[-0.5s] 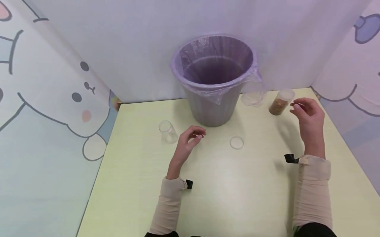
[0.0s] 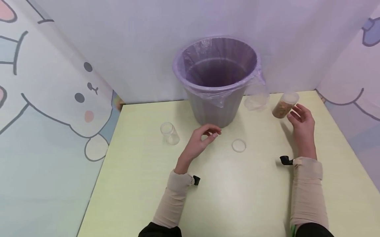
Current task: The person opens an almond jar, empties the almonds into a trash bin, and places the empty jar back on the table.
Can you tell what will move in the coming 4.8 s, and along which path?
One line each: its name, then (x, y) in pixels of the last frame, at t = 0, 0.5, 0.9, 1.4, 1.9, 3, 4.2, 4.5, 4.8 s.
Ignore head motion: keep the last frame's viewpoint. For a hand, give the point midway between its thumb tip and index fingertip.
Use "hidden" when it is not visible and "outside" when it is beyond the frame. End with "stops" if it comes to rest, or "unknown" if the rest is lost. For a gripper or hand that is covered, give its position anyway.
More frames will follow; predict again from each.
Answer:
clear lidded jar of almonds: (286, 105) (286, 105) (284, 105) (276, 109) (262, 120) (239, 142) (230, 146) (227, 143) (226, 148)
left hand: (220, 133) (229, 137) (225, 136) (225, 138) (234, 142) (237, 144) (229, 143) (226, 141) (224, 146)
right hand: (297, 109) (290, 107) (287, 109) (278, 116) (266, 125) (245, 149) (237, 152) (235, 151) (232, 155)

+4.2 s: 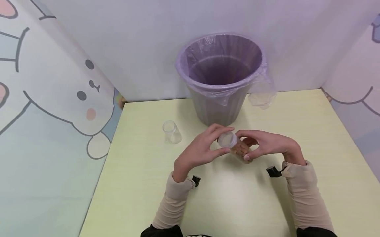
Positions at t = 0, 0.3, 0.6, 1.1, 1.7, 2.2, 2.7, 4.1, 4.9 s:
clear lidded jar of almonds: (235, 146) (233, 144) (231, 149) (230, 155) (228, 165) (232, 167) (227, 166) (225, 170) (221, 167)
left hand: (233, 142) (230, 141) (228, 146) (225, 151) (225, 161) (230, 163) (219, 154) (220, 154) (215, 150)
right hand: (241, 152) (238, 150) (236, 154) (234, 158) (232, 167) (234, 170) (229, 170) (225, 171) (222, 168)

